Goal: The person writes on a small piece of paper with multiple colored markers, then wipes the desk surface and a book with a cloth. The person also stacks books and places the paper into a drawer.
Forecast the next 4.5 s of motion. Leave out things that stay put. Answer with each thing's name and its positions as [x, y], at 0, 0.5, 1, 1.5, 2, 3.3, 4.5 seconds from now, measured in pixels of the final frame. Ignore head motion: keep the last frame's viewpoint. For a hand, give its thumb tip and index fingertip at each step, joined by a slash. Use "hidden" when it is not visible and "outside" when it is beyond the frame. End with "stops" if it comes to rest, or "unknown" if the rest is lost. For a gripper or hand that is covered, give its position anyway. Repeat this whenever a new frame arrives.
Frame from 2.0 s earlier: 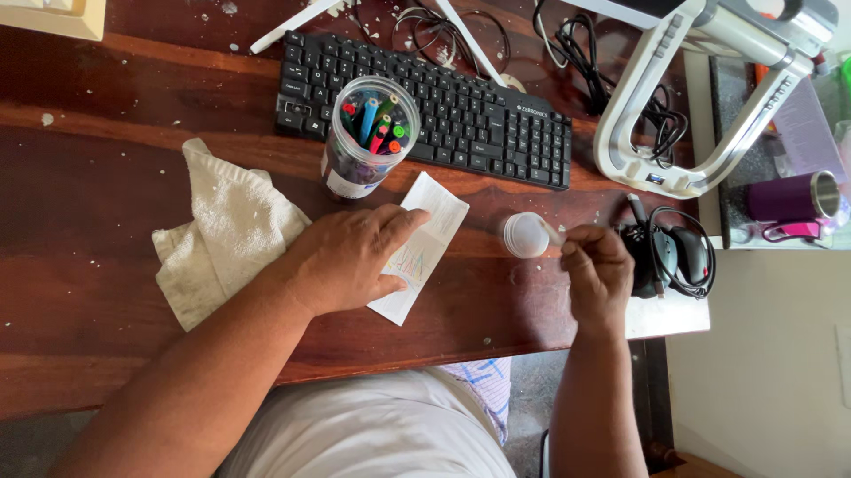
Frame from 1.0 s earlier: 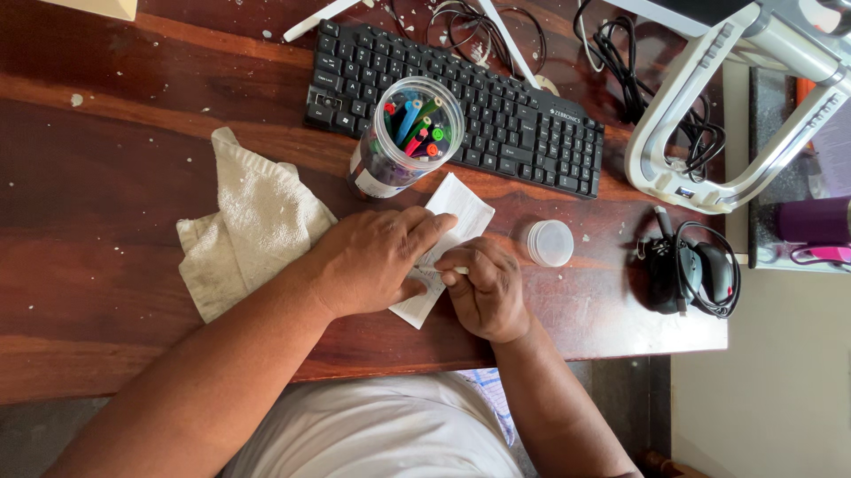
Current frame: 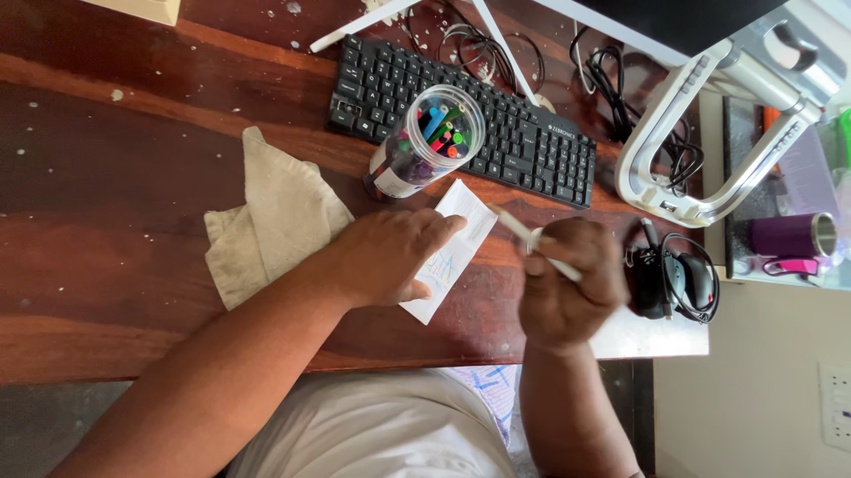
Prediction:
white colored pencil: [536, 243] [582, 220] hidden hidden hidden hidden hidden
round translucent jar lid: [551, 245] [551, 245] [551, 245] [551, 245] [551, 245] [543, 171] [441, 133]
small white paper with scribbles: [449, 252] [450, 254] [445, 255] [443, 263] [443, 265] [429, 261] [429, 261]
left hand: [422, 294]/[455, 218] [424, 297]/[458, 216] [422, 298]/[456, 217] [424, 297]/[448, 222] [424, 300]/[443, 229] [411, 194]/[376, 102] [418, 201]/[400, 119]
right hand: [526, 255]/[540, 247] [593, 226]/[591, 201] [484, 132]/[498, 118] [446, 215]/[477, 108] [430, 200]/[471, 105] [537, 208]/[580, 135] [423, 173]/[459, 77]

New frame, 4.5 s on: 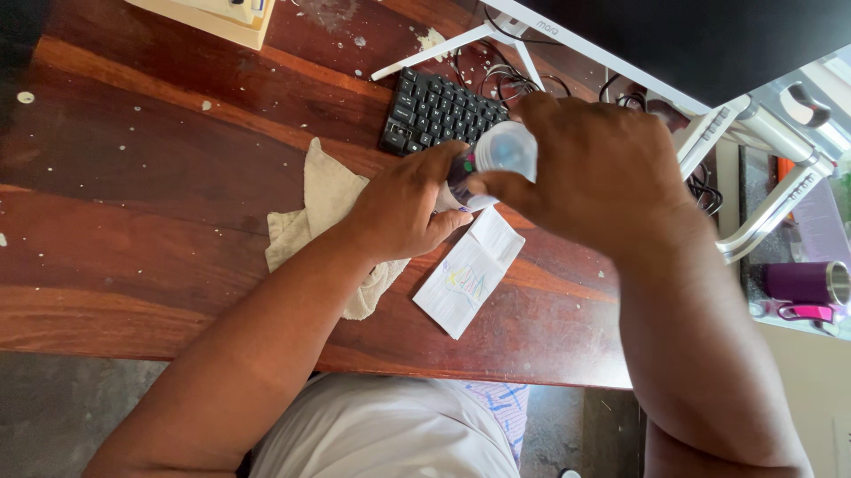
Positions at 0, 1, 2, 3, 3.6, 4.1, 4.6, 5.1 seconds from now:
clear plastic jar of colored pencils: [475, 175] [479, 181] [484, 182] [483, 183] [476, 183] [488, 194] [498, 214] [553, 207]
round translucent jar lid: [507, 154] [505, 150] [506, 168] [517, 175] [523, 174] [513, 175] [524, 194] [594, 199]
left hand: [467, 216]/[458, 144] [478, 225]/[460, 151] [479, 229]/[463, 156] [477, 228]/[469, 158] [477, 224]/[462, 152] [482, 235]/[476, 171] [474, 263]/[471, 201] [470, 246]/[460, 191]
right hand: [485, 187]/[524, 110] [472, 162]/[531, 141] [512, 223]/[486, 132] [497, 182]/[500, 137] [487, 166]/[505, 126] [479, 235]/[506, 199] [477, 252]/[513, 193] [509, 230]/[554, 191]

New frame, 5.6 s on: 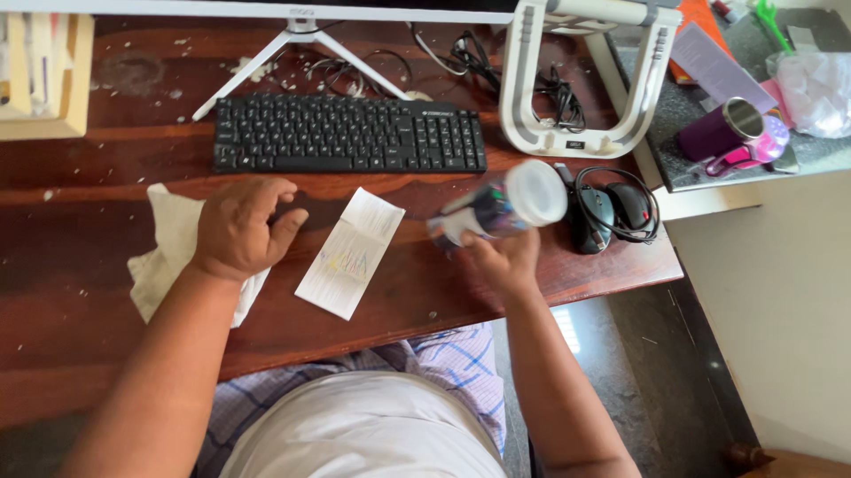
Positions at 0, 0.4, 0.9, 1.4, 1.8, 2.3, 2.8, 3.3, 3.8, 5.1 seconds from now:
clear plastic jar of colored pencils: [495, 210] [508, 228] [520, 234] [508, 223] [494, 207] [492, 213] [500, 238] [112, 423] [106, 420] [126, 398]
round translucent jar lid: [536, 193] [558, 210] [566, 234] [546, 209] [522, 188] [516, 193] [528, 224] [41, 436] [37, 448] [40, 418]
wooden desk drawer: hidden hidden hidden hidden hidden hidden [214, 405] [196, 429] [227, 411] [208, 405]
left hand: [307, 207]/[287, 185] [265, 316]/[236, 307] [251, 344]/[231, 340] [240, 347]/[227, 340] [235, 352]/[221, 353] [270, 405]/[235, 361] [272, 466]/[247, 419] [262, 467]/[240, 432] [260, 460]/[249, 443] [260, 443]/[242, 426]
right hand: [461, 234]/[473, 203] [481, 252]/[490, 224] [476, 250]/[496, 225] [468, 248]/[488, 218] [461, 249]/[493, 209] [464, 257]/[492, 223] [470, 284]/[497, 234] outside/[109, 410] [130, 465]/[99, 413] [302, 457]/[285, 426]

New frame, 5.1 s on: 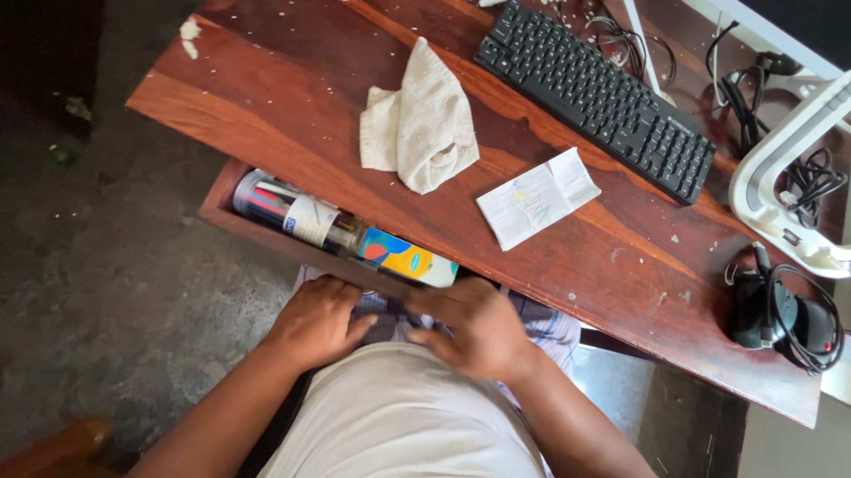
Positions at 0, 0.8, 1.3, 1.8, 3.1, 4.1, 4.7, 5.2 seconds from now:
small white paper with scribbles: [537, 199] [537, 199] [537, 199] [537, 199] [537, 199] [537, 199] [535, 208] [635, 271]
pair of books with gray-green cover on top: hidden hidden hidden outside outside outside [291, 10] [513, 149]
left hand: [367, 314]/[359, 292] [380, 262]/[371, 250] [398, 261]/[397, 256] [455, 150]/[450, 106] outside outside [218, 48]/[220, 6] [462, 133]/[464, 109]
right hand: [419, 338]/[420, 304] [603, 291]/[610, 285] [602, 284]/[610, 280] [591, 287]/[606, 282] [589, 283]/[598, 281] [586, 286]/[596, 283] [520, 260]/[533, 212] [575, 308]/[613, 257]

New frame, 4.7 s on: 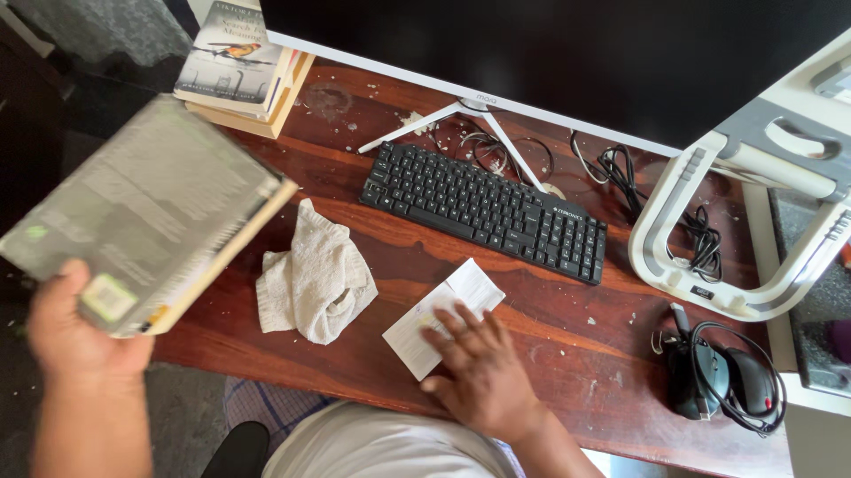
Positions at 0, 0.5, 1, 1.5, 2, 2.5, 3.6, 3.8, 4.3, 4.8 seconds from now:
small white paper with scribbles: [443, 319] [557, 365] [551, 402] [593, 369] [508, 384] [500, 388] [520, 372] [516, 366] [527, 387] [548, 402]
pair of books with gray-green cover on top: [149, 215] [386, 285] [425, 307] [427, 283] stops
left hand: [78, 267]/[93, 220] [332, 281]/[341, 251] [382, 307]/[383, 286] [424, 341]/[402, 286] [492, 351]/[500, 346] [500, 376]/[494, 334] [500, 373]/[500, 343] [500, 373]/[502, 338] [486, 383]/[514, 352] [512, 405]/[512, 366]
right hand: [429, 382]/[434, 329] [498, 421]/[532, 354] [527, 440]/[535, 406] [632, 377]/[626, 352] [558, 427]/[532, 394] [513, 413]/[540, 361] [518, 386]/[552, 350] [512, 383]/[535, 358] [570, 404]/[572, 401] [597, 389]/[597, 389]

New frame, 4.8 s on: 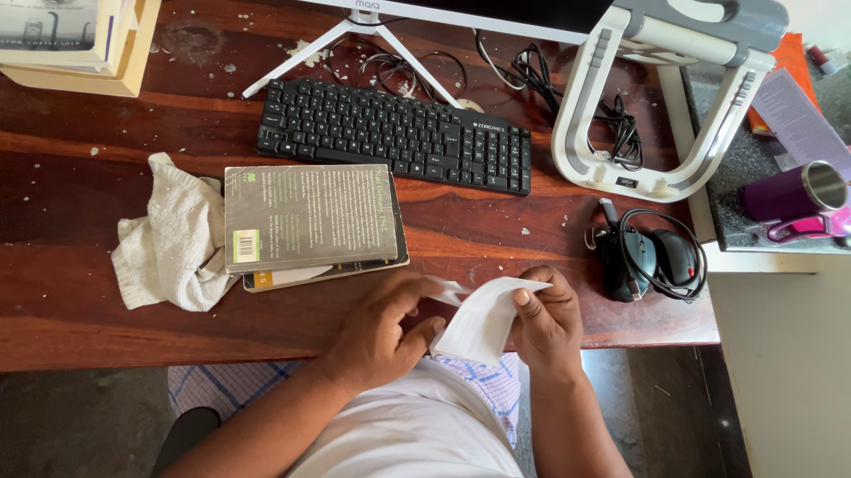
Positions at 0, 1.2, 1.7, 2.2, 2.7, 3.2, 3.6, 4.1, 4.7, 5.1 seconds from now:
small white paper with scribbles: [479, 315] [455, 275] [458, 298] [471, 293] [471, 291] [441, 289] [448, 298] [514, 295] [534, 298] [547, 297]
left hand: [441, 326]/[436, 289] [464, 307]/[457, 278] [453, 309]/[466, 283] [452, 314]/[442, 251] [441, 305]/[430, 250] [420, 285]/[434, 262] [437, 291]/[439, 283] [422, 324]/[416, 296] [396, 352]/[412, 309] [395, 357]/[414, 314]
right hand: [523, 292]/[523, 291] [488, 301]/[492, 292] [484, 289]/[476, 276] [486, 287]/[491, 283] [494, 285]/[500, 292] [446, 338]/[450, 301] [459, 301]/[475, 284] [526, 299]/[533, 295] [550, 293]/[556, 296] [560, 299]/[562, 297]

